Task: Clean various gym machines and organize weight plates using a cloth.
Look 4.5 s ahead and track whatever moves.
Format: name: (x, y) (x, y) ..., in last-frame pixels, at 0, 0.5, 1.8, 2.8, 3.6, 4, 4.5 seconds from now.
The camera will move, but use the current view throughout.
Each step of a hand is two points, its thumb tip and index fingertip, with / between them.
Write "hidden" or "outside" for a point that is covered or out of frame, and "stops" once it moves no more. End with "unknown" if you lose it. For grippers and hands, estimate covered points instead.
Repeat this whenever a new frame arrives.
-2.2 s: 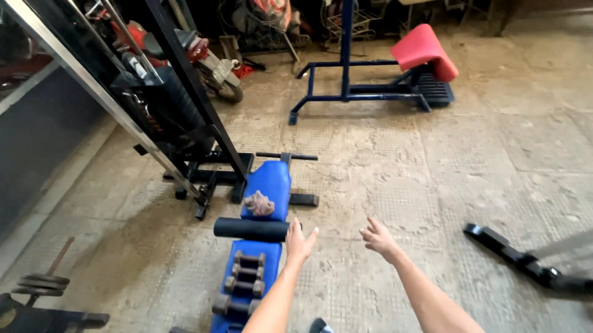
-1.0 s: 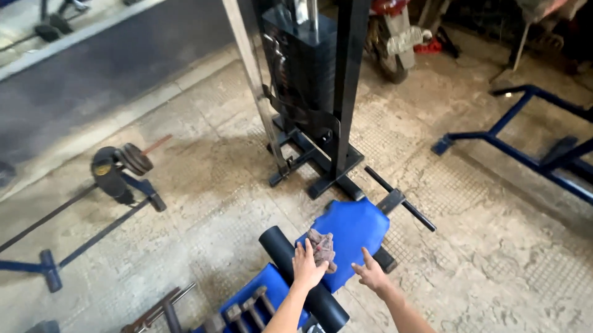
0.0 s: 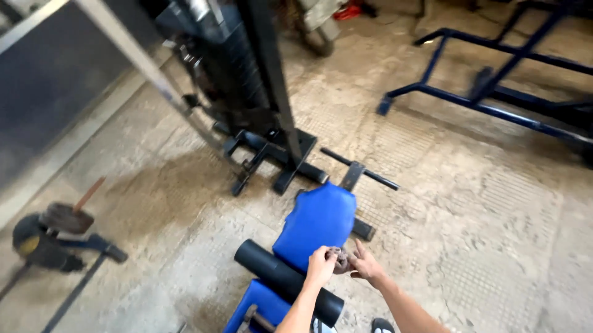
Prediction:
gray-brown cloth with red spots: (339, 260) (412, 288) outside outside outside hidden hidden
left hand: (335, 254)/(333, 249) (434, 296)/(433, 288) outside outside unknown
right hand: (347, 256)/(359, 238) (440, 306)/(450, 287) outside outside unknown

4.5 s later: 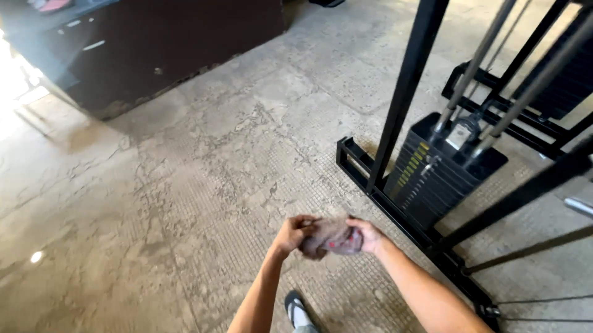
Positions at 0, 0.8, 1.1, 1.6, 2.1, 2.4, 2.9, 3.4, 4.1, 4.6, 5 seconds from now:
gray-brown cloth with red spots: (330, 238) (302, 193) (298, 141) (310, 140) (308, 77) (314, 78) (316, 84) (309, 47) (312, 96) (295, 99) (298, 61)
left hand: (314, 229)/(317, 220) (293, 181)/(299, 183) (269, 106)/(292, 113) (306, 135)/(312, 140) (307, 70)/(314, 68) (309, 88)/(321, 93) (308, 94)/(323, 100) (298, 59)/(318, 60) (305, 100)/(321, 103) (290, 111)/(302, 105) (294, 72)/(307, 79)
right hand: (347, 220)/(336, 218) (331, 177)/(327, 175) (343, 151)/(337, 147) (322, 137)/(320, 137) (325, 116)/(328, 116) (314, 99)/(328, 95) (309, 102)/(323, 103) (316, 110)/(327, 107) (320, 124)/(333, 123) (296, 94)/(323, 95) (291, 76)/(317, 76)

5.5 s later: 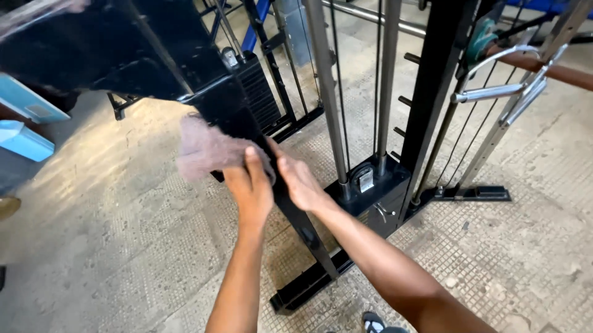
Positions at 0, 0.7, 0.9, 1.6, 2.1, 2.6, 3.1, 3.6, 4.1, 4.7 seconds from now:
gray-brown cloth with red spots: (215, 151) (241, 168) (263, 177) (272, 130) (276, 123) (299, 161) (316, 176) (285, 167) (259, 161) (289, 167)
left hand: (249, 151)/(253, 151) (271, 168)/(274, 171) (292, 170)/(296, 177) (311, 134)/(306, 140) (312, 130)/(303, 145) (331, 163)/(324, 179) (335, 180)/(337, 178) (288, 162)/(300, 159) (247, 143)/(271, 145) (289, 169)/(314, 173)
right hand: (288, 157)/(271, 138) (289, 177)/(286, 155) (296, 171)/(297, 182) (328, 141)/(312, 154) (328, 139)/(313, 146) (332, 169)/(330, 175) (328, 182)/(350, 163) (286, 170)/(311, 147) (238, 162)/(270, 134) (296, 189)/(328, 171)

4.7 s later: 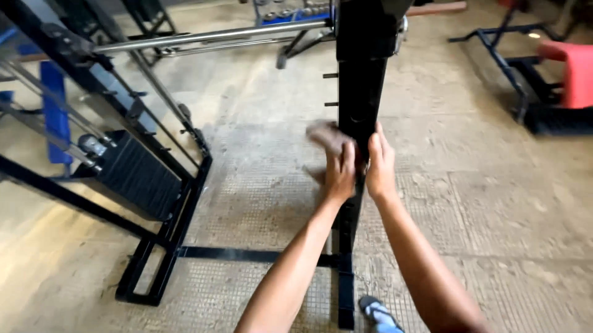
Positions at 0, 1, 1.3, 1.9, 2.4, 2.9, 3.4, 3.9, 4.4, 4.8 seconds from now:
gray-brown cloth with red spots: (329, 139) (347, 130) (353, 124) (354, 101) (322, 73) (310, 68) (291, 77) (283, 77) (279, 71) (285, 118)
left hand: (341, 134)/(349, 132) (343, 139)/(361, 124) (339, 99)/(365, 94) (340, 106)/(364, 131) (319, 70)/(328, 102) (301, 90)/(313, 109) (282, 60)/(305, 83) (278, 58)/(285, 88) (273, 70)/(273, 96) (283, 84)/(293, 109)
right hand: (374, 134)/(371, 116) (367, 170)/(410, 164) (342, 176)/(391, 173) (342, 160)/(379, 160) (307, 110)/(346, 101) (300, 131)/(337, 120) (276, 137)/(316, 129) (259, 146)/(309, 134) (265, 160)/(309, 138) (279, 159)/(313, 133)

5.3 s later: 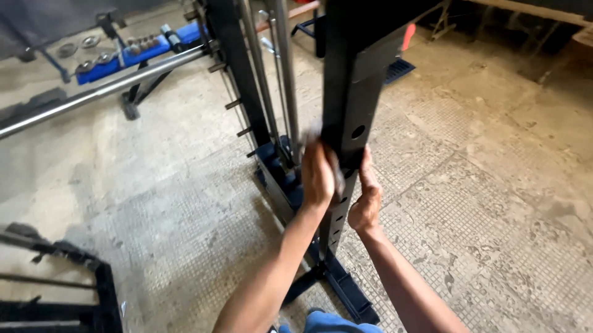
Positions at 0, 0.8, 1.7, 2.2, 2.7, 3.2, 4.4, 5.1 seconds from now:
gray-brown cloth with red spots: (326, 157) (304, 164) (311, 180) (216, 216) outside outside outside outside
left hand: (313, 142)/(326, 151) (318, 168)/(324, 163) (316, 178)/(322, 189) (220, 212)/(231, 214) outside outside outside outside
right hand: (375, 187)/(365, 149) (374, 191)/(358, 167) (366, 192)/(370, 175) (264, 213)/(260, 199) (86, 324)/(74, 310) outside outside outside

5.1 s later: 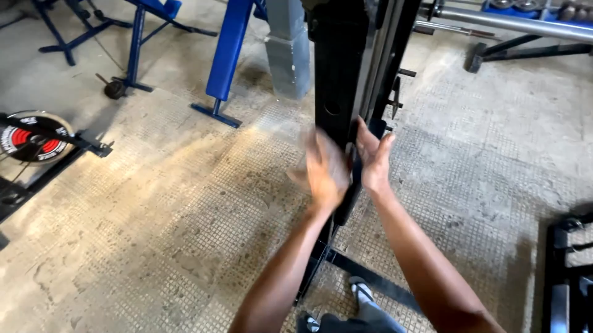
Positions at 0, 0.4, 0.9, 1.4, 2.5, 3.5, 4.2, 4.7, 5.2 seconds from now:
gray-brown cloth with red spots: (320, 157) (306, 112) (334, 182) (335, 146) (301, 106) (308, 134) (304, 97) (310, 100) (302, 118)
left hand: (344, 153)/(318, 131) (335, 111)/(288, 95) (355, 182)/(320, 170) (358, 158)/(338, 137) (298, 150)/(246, 134) (299, 153)/(246, 137) (299, 148)/(248, 132) (298, 149)/(246, 134) (295, 153)/(245, 136)
right hand: (394, 137)/(359, 120) (366, 135)/(329, 143) (359, 153)/(324, 157) (337, 161)/(319, 164) (314, 104)/(290, 112) (305, 103)/(284, 107) (311, 91)/(294, 102) (312, 86)/(296, 105) (300, 98)/(296, 116)

